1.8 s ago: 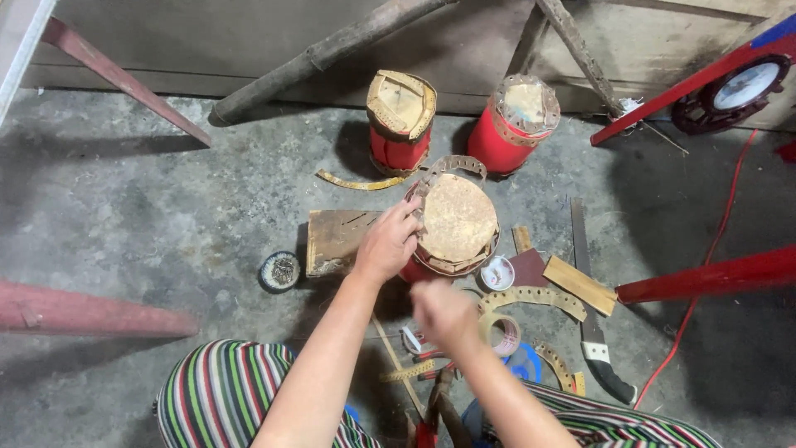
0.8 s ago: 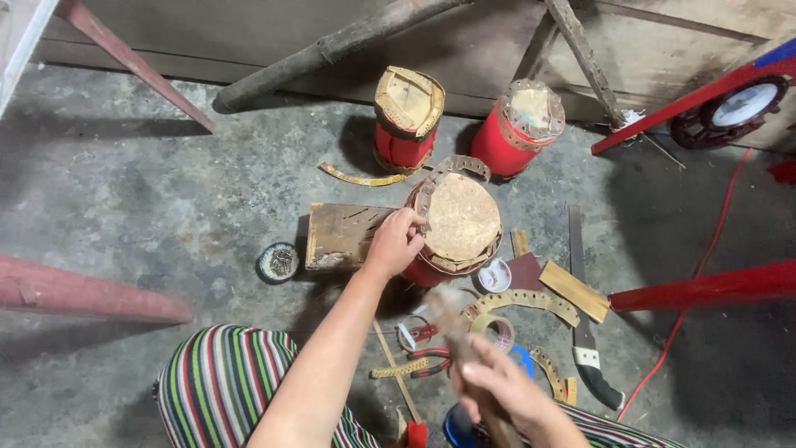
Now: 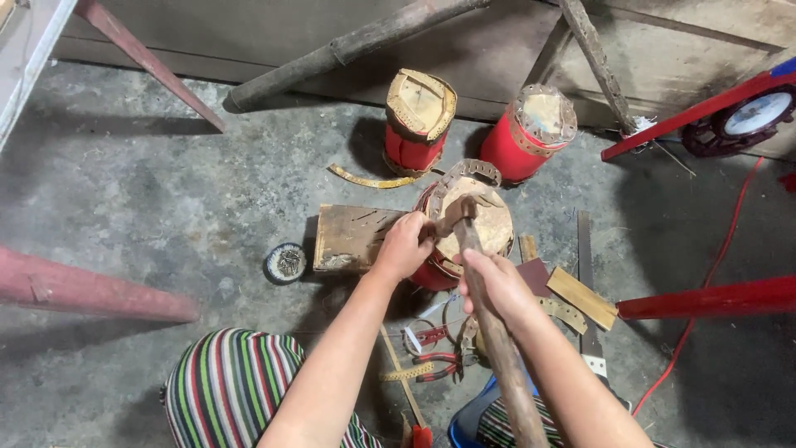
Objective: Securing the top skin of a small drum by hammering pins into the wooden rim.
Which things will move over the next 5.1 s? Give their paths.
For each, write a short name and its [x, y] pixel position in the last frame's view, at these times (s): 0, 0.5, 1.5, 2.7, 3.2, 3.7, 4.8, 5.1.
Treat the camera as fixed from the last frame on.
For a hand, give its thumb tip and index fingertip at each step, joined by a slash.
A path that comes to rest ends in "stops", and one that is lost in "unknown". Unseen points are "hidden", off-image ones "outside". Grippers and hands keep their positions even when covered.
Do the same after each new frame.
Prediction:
wooden-handled claw hammer: [489, 317] [496, 320] [493, 347] [476, 327] [482, 329] [473, 330] [487, 321] [485, 323]
left hand: [432, 241]/[433, 227] [432, 242]/[435, 227] [428, 238]/[429, 235] [431, 240]/[431, 237] [431, 239]/[430, 236] [428, 240]/[427, 234] [438, 217]/[430, 215] [438, 217]/[431, 217]
right hand: [467, 250]/[459, 263] [471, 257]/[464, 267] [474, 286]/[465, 292] [459, 272]/[446, 281] [462, 270]/[450, 272] [455, 271]/[443, 277] [464, 268]/[455, 272] [458, 266]/[453, 270]

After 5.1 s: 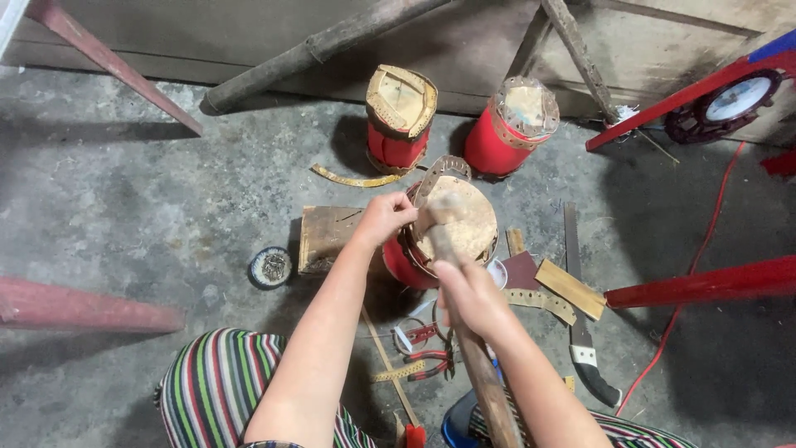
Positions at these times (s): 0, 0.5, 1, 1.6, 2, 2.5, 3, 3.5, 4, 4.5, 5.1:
wooden-handled claw hammer: [466, 324] [488, 309] [477, 317] [477, 317] [480, 318] [491, 314] [489, 302] [484, 310] [467, 375] [406, 382] [415, 384]
left hand: [422, 216]/[415, 215] [420, 217]/[416, 214] [421, 219]/[416, 214] [416, 218]/[426, 215] [411, 243]/[421, 220] [416, 245]/[421, 220] [418, 246]/[422, 215] [418, 246]/[424, 215] [419, 246]/[426, 226] [416, 244]/[425, 232] [416, 245]/[424, 237]
right hand: [440, 266]/[436, 269] [476, 248]/[457, 253] [456, 260]/[446, 257] [463, 258]/[451, 287] [462, 259]/[441, 272] [471, 242]/[455, 268] [461, 231]/[447, 249] [453, 239]/[444, 254] [450, 371]/[452, 364] [418, 370]/[421, 368] [404, 378]/[405, 369]

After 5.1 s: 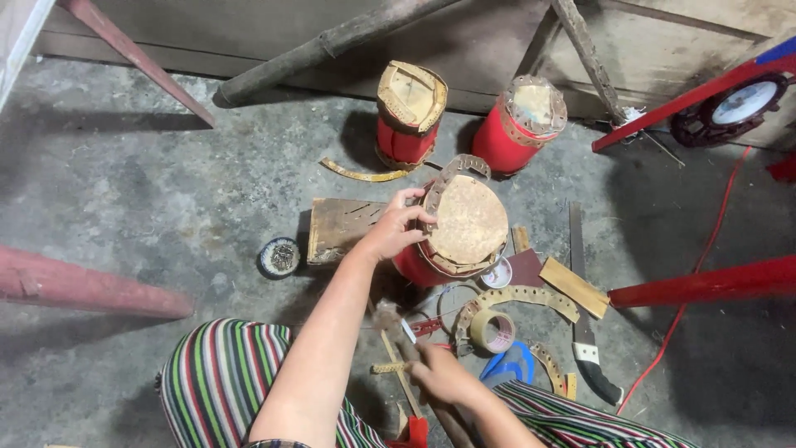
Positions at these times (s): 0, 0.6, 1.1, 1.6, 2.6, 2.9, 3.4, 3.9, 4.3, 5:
wooden-handled claw hammer: [420, 373] [477, 316] [490, 316] [505, 306] [486, 312] [501, 307] [490, 314] [431, 375] [411, 383] [423, 372]
left hand: [424, 237]/[433, 229] [427, 236]/[427, 226] [427, 237]/[432, 222] [428, 237]/[434, 221] [426, 237]/[431, 219] [425, 238]/[433, 220] [426, 236]/[432, 219] [422, 220]/[425, 218] [439, 195]/[433, 169] [444, 201]/[439, 173]
right hand: [410, 367]/[410, 360] [447, 258]/[451, 264] [458, 256]/[459, 267] [475, 248]/[472, 258] [455, 257]/[460, 276] [469, 247]/[465, 253] [456, 259]/[461, 261] [416, 372]/[429, 363] [408, 394]/[415, 379] [470, 167]/[470, 166]

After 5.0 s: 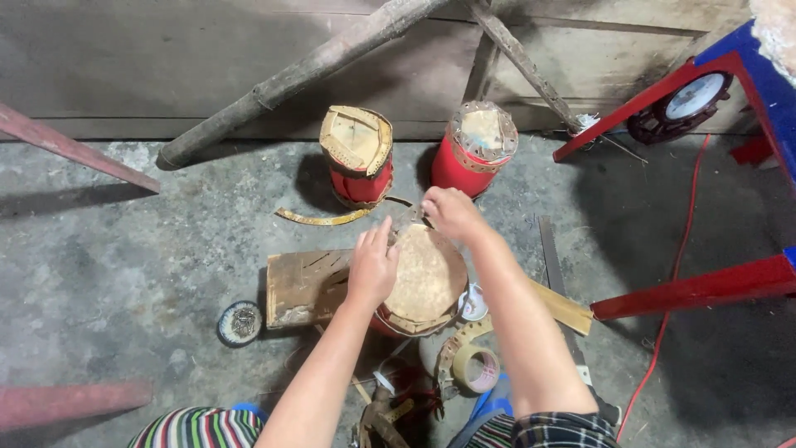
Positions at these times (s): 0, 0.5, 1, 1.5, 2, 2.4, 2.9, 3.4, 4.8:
long perforated brown strip: [417, 214] [420, 220] [421, 225] [423, 227] [416, 223] [416, 228] [419, 227] [430, 230] [457, 258]
left hand: [397, 247]/[389, 217] [396, 246]/[391, 217] [395, 248]/[391, 218] [396, 248]/[391, 218] [400, 253]/[391, 218] [399, 253]/[391, 219] [398, 253]/[390, 219] [414, 252]/[417, 217] [425, 265]/[437, 241]
right hand: [422, 203]/[423, 202] [438, 223]/[440, 214] [442, 230]/[441, 228] [441, 234]/[442, 229] [437, 230]/[428, 217] [441, 241]/[432, 228] [437, 244]/[434, 228] [450, 250]/[440, 235] [470, 285]/[471, 265]

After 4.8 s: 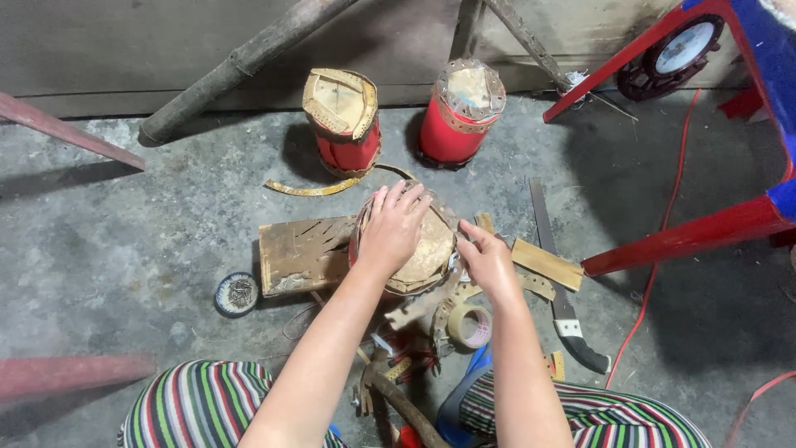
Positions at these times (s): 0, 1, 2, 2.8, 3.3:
long perforated brown strip: [448, 218] [445, 209] [438, 195] [432, 199] [411, 191]
left hand: [416, 226]/[427, 202] [398, 306]/[385, 310] [383, 273]/[378, 266] [378, 262]/[373, 261] [373, 268]/[371, 265]
right hand: [461, 243]/[462, 224] [455, 243]/[460, 221] [446, 242]/[453, 219] [457, 244]/[455, 227] [428, 261]/[441, 237]

